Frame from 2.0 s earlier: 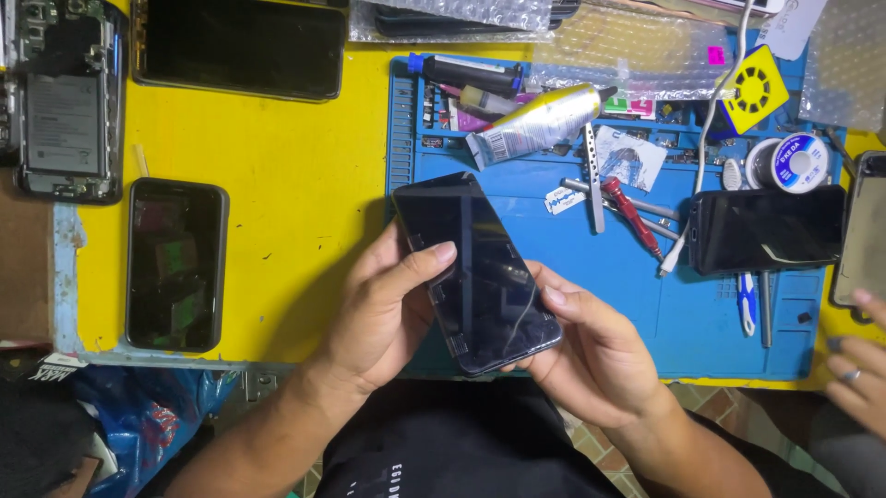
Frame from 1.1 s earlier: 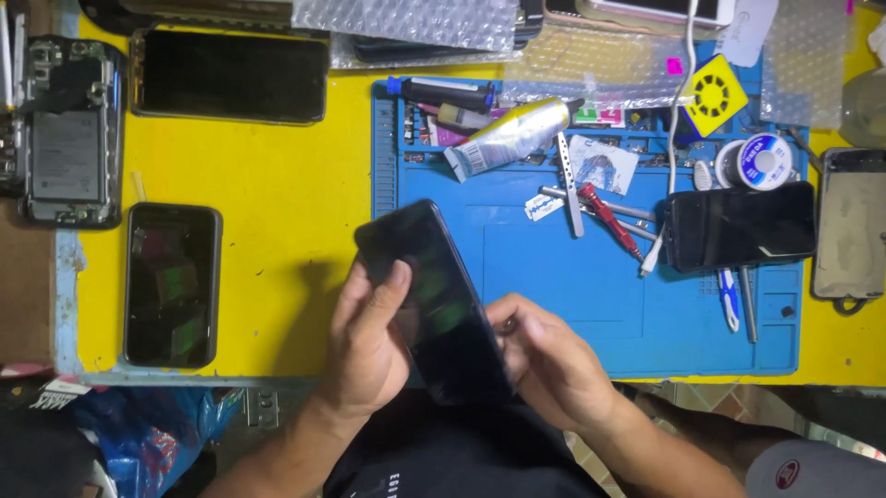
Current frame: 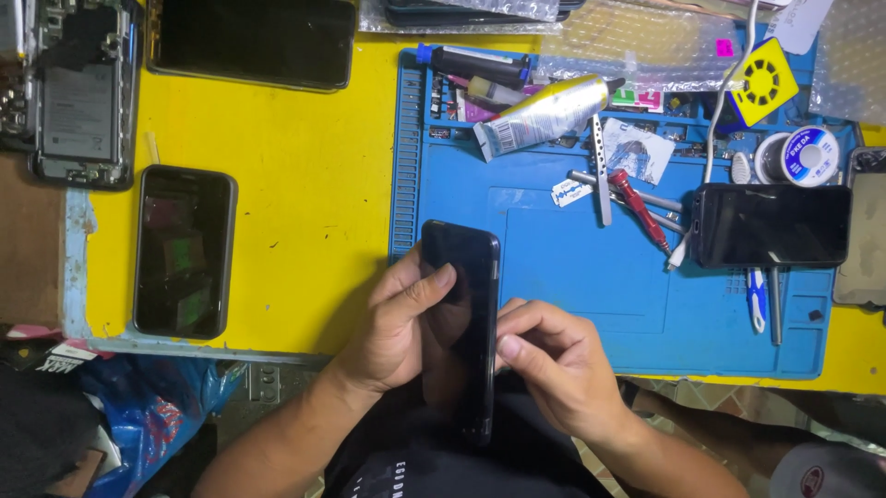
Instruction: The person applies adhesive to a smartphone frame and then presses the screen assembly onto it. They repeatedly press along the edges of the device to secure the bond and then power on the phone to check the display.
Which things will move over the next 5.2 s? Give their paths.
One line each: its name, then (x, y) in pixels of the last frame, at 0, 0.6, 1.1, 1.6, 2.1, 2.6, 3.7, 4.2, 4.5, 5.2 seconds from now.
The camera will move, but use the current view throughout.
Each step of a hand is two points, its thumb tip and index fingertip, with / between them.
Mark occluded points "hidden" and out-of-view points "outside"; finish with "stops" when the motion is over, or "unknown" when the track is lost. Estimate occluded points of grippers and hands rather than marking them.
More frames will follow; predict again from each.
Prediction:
black smartphone with notched screen: (460, 329) (463, 330) (463, 327) (468, 323) (475, 320) (474, 314) (529, 134) (550, 152) (555, 156) (538, 137)
left hand: (450, 270)/(474, 249) (459, 275)/(482, 253) (461, 280)/(477, 259) (469, 270)/(487, 246) (475, 266)/(494, 242) (472, 263)/(492, 234) (559, 209)/(542, 43) (556, 222)/(547, 57) (557, 231)/(555, 59) (521, 158)/(514, 36)
right hand: (501, 342)/(491, 344) (498, 354)/(500, 355) (498, 356)/(506, 359) (504, 349)/(510, 352) (513, 345)/(518, 349) (515, 337)/(519, 341) (535, 179)/(542, 104) (571, 190)/(594, 48) (569, 199)/(592, 54) (638, 154)/(589, 79)

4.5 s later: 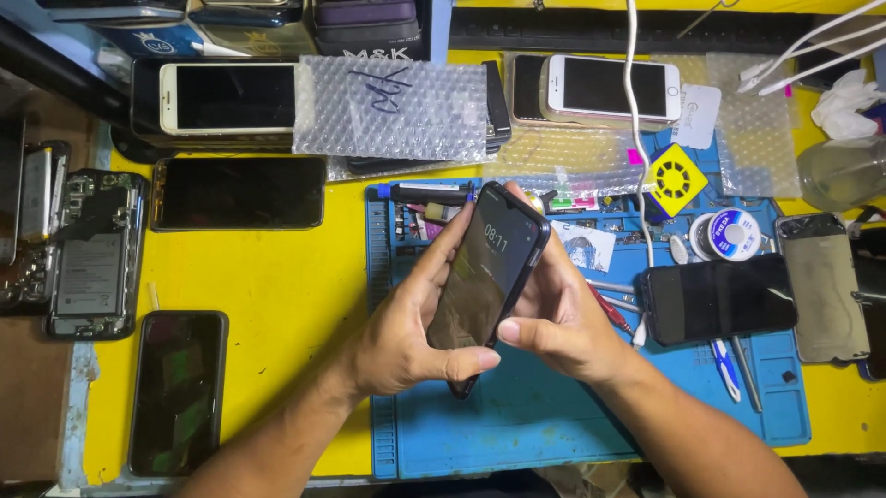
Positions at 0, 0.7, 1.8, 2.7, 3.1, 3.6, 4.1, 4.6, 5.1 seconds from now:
black smartphone with notched screen: (487, 285) (472, 269) (461, 253) (460, 251) (459, 250) (460, 251) (460, 253) (467, 271) (463, 255)
left hand: (494, 356)/(476, 207) (457, 293)/(443, 188) (472, 284)/(428, 181) (477, 287)/(427, 187) (479, 290)/(426, 196) (485, 283)/(437, 180) (477, 280)/(433, 184) (475, 285)/(463, 206) (481, 297)/(439, 199)
right hand: (501, 326)/(511, 192) (554, 280)/(508, 217) (493, 293)/(490, 279) (490, 291)/(487, 275) (485, 291)/(482, 277) (488, 291)/(485, 277) (493, 293)/(488, 277) stops

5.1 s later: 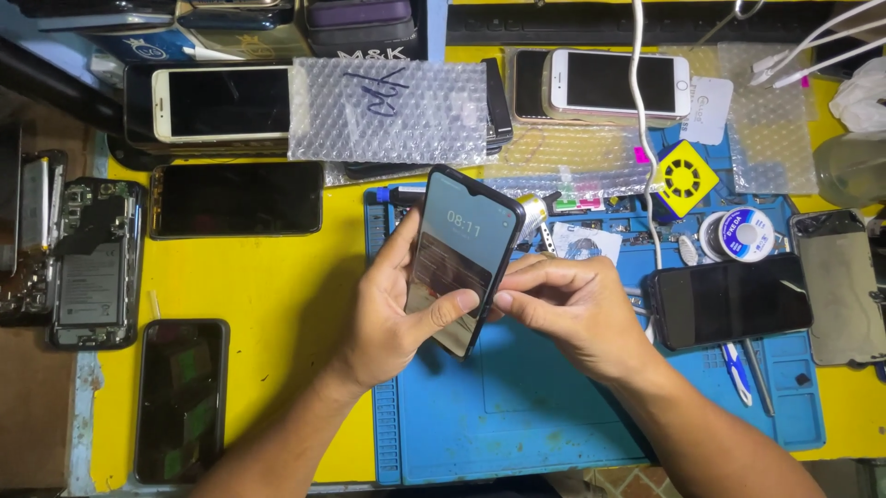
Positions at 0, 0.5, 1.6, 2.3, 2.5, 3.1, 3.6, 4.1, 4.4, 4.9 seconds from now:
black smartphone with notched screen: (462, 260) (462, 257) (464, 273) (471, 253) (472, 250) (458, 264) (458, 262) (458, 263) (460, 272) (465, 292)
left hand: (481, 304)/(437, 202) (474, 300)/(430, 202) (477, 298)/(457, 205) (436, 278)/(428, 200) (432, 275)/(424, 197) (468, 298)/(424, 199) (480, 300)/(426, 199) (475, 305)/(425, 204) (480, 307)/(448, 205) (472, 312)/(488, 230)
right hand: (495, 305)/(492, 288) (496, 305)/(492, 290) (492, 308)/(486, 291) (515, 266)/(504, 256) (521, 261)/(511, 253) (490, 289)/(484, 275) (489, 293)/(486, 279) (491, 296)/(486, 280) (490, 303)/(484, 286) (493, 310)/(484, 290)

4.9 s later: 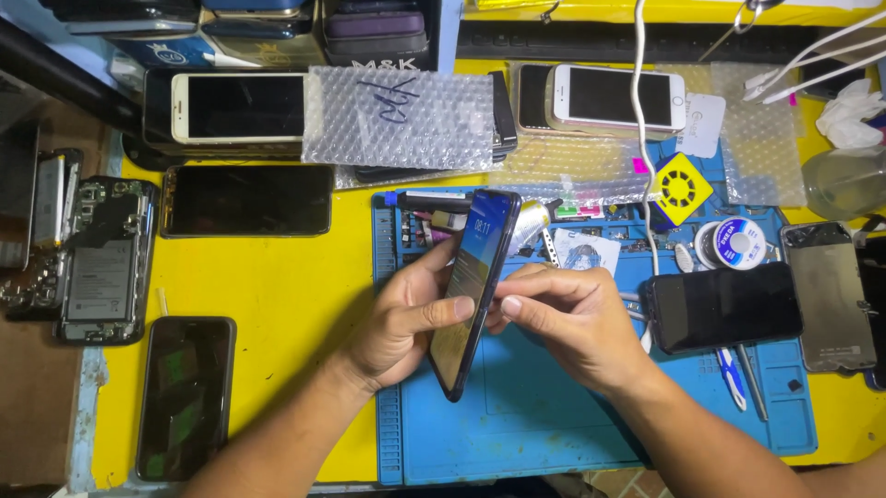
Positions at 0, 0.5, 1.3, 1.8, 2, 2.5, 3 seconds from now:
black smartphone with notched screen: (472, 292) (470, 286) (470, 247) (469, 278) (476, 285) (466, 267) (477, 271)
left hand: (480, 310)/(494, 233) (483, 310)/(487, 222) (418, 279)/(421, 193) (428, 271)/(448, 204) (439, 283)/(455, 215) (445, 284)/(439, 197) (346, 221)/(443, 204)
right hand: (499, 310)/(490, 290) (500, 306)/(491, 289) (501, 282)/(504, 240) (527, 269)/(506, 260) (553, 241)/(526, 256) (527, 247)/(519, 249) (547, 241)/(540, 210)

